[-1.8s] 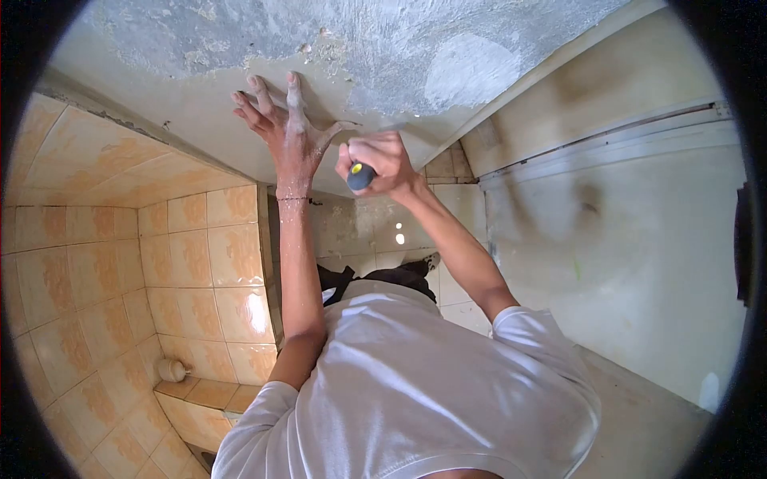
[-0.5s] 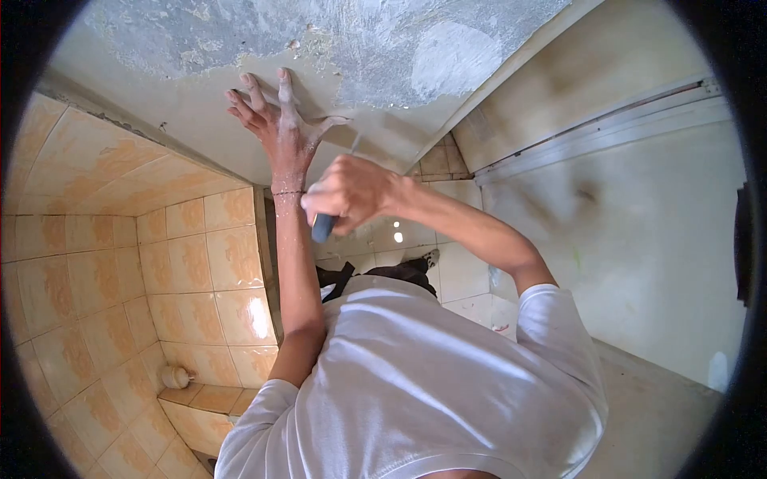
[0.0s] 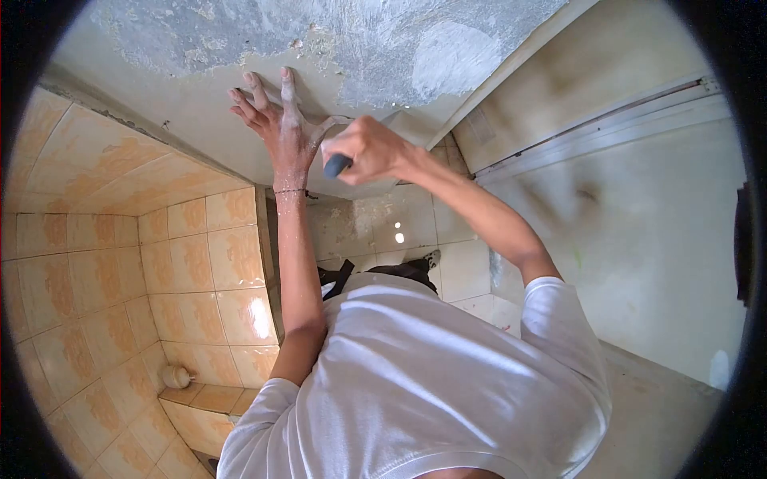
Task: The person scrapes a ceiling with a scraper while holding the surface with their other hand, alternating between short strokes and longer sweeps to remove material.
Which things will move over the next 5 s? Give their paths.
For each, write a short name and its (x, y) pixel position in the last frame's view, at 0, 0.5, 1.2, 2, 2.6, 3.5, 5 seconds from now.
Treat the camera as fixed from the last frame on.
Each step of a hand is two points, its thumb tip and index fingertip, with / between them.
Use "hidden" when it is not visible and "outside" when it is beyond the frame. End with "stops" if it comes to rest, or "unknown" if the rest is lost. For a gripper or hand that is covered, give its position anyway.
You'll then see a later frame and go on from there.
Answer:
scraper with gray and yellow handle: (349, 153) (343, 186) (348, 163) (353, 176) (353, 174) (350, 173) (361, 159)
right hand: (337, 168)/(337, 167) (326, 211)/(327, 213) (334, 174)/(333, 174) (331, 194)/(334, 194) (334, 194)/(335, 193) (334, 202)/(333, 200) (345, 177)/(344, 176)

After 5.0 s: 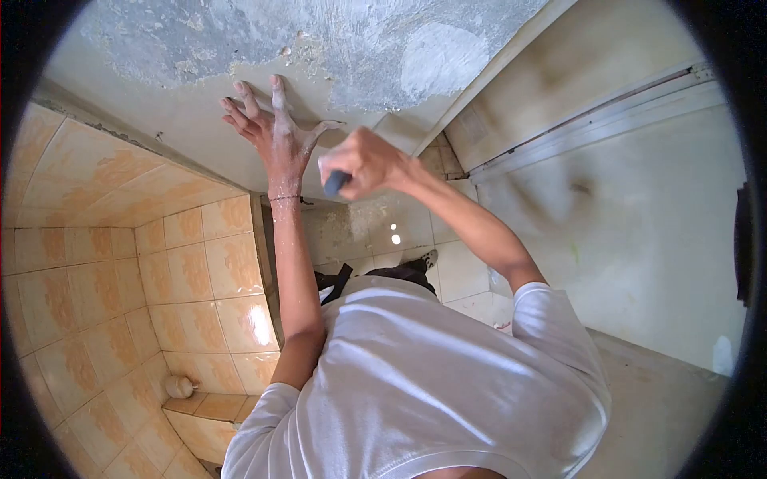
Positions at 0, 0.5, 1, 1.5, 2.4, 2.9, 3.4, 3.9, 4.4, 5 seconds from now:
scraper with gray and yellow handle: (352, 163) (353, 181) (357, 177) (366, 161) (371, 158) (371, 190) (382, 166) (375, 176) (361, 178) (353, 173)
right hand: (337, 182)/(337, 181) (335, 209)/(336, 209) (335, 206)/(339, 203) (347, 190)/(353, 189) (356, 175)/(357, 175) (358, 214)/(358, 214) (365, 187)/(371, 184) (358, 209)/(362, 206) (346, 208)/(346, 204) (338, 200)/(340, 198)

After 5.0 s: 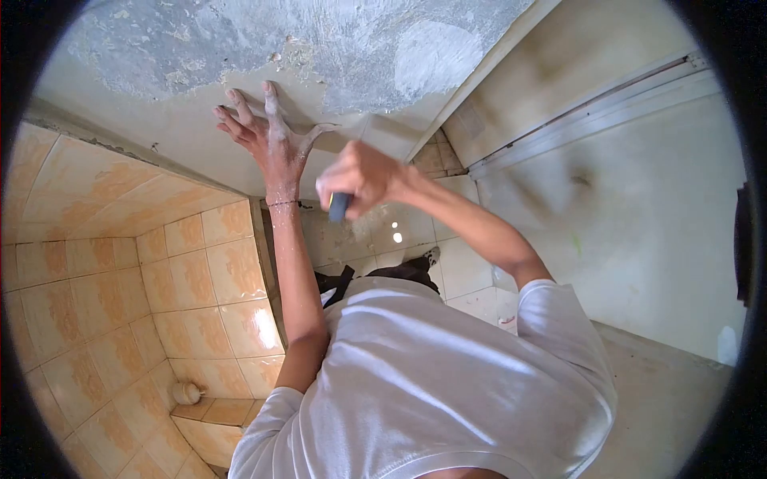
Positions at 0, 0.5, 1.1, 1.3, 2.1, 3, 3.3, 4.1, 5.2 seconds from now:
scraper with gray and yellow handle: (349, 175) (349, 184) (345, 195) (345, 184) (340, 184) (347, 208) (341, 212) (343, 189) (348, 180)
right hand: (335, 203)/(337, 201) (332, 214)/(336, 212) (330, 227)/(336, 222) (331, 223)/(335, 219) (328, 209)/(332, 209) (337, 228)/(338, 222) (331, 236)/(336, 227) (333, 214)/(338, 206) (332, 208)/(341, 199)

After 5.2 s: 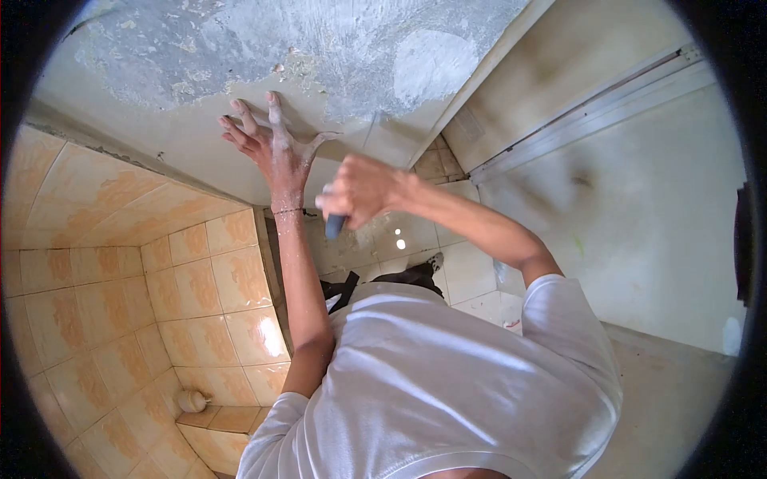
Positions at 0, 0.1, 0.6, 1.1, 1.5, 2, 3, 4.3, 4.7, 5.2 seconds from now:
scraper with gray and yellow handle: (350, 187) (340, 215) (358, 178) (353, 192) (365, 169) (364, 191) (371, 192) (364, 193) (364, 180) (356, 206)
right hand: (335, 214)/(343, 206) (330, 232)/(336, 223) (345, 203)/(346, 199) (342, 216)/(345, 213) (353, 199)/(354, 197) (350, 212)/(352, 212) (352, 223)/(351, 217) (341, 217)/(348, 211) (343, 203)/(348, 199) (341, 229)/(340, 228)

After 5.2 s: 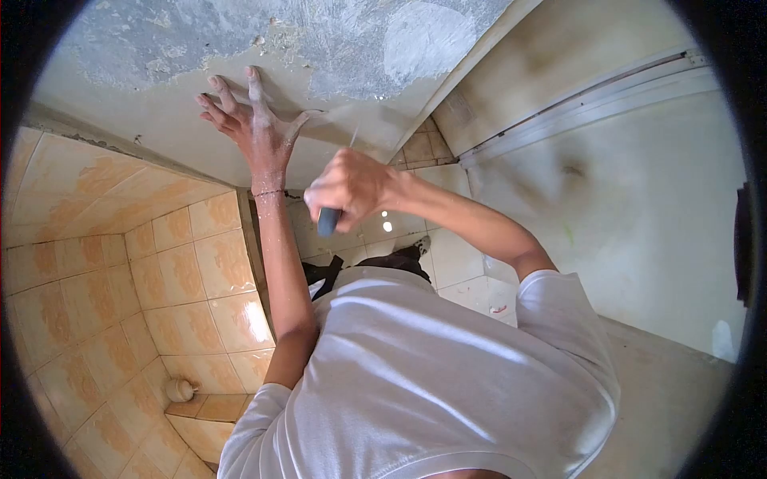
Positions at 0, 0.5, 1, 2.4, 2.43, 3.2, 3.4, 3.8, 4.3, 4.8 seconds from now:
scraper with gray and yellow handle: (340, 187) (346, 154) (340, 177) (354, 177) (353, 175) (368, 140) (355, 178) (365, 162) (369, 155) (357, 171)
right hand: (324, 211)/(323, 211) (330, 181)/(330, 177) (334, 202)/(332, 199) (339, 198)/(341, 198) (340, 192)/(341, 193) (342, 164)/(344, 167) (335, 198)/(336, 200) (342, 180)/(345, 181) (348, 170)/(352, 168) (333, 190)/(338, 189)

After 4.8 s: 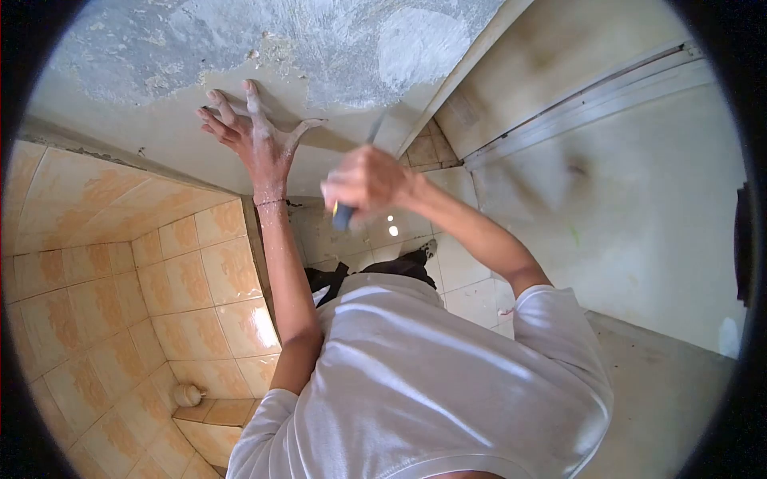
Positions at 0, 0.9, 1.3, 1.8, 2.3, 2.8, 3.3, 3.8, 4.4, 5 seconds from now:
scraper with gray and yellow handle: (357, 180) (353, 184) (363, 185) (369, 162) (361, 162) (360, 180) (362, 163) (366, 163) (367, 186) (362, 181)
right hand: (334, 199)/(339, 198) (328, 211)/(335, 211) (345, 214)/(344, 210) (348, 182)/(355, 181) (344, 182)/(348, 180) (340, 207)/(347, 204) (341, 184)/(348, 183) (346, 188)/(349, 189) (337, 206)/(359, 210) (342, 209)/(347, 209)

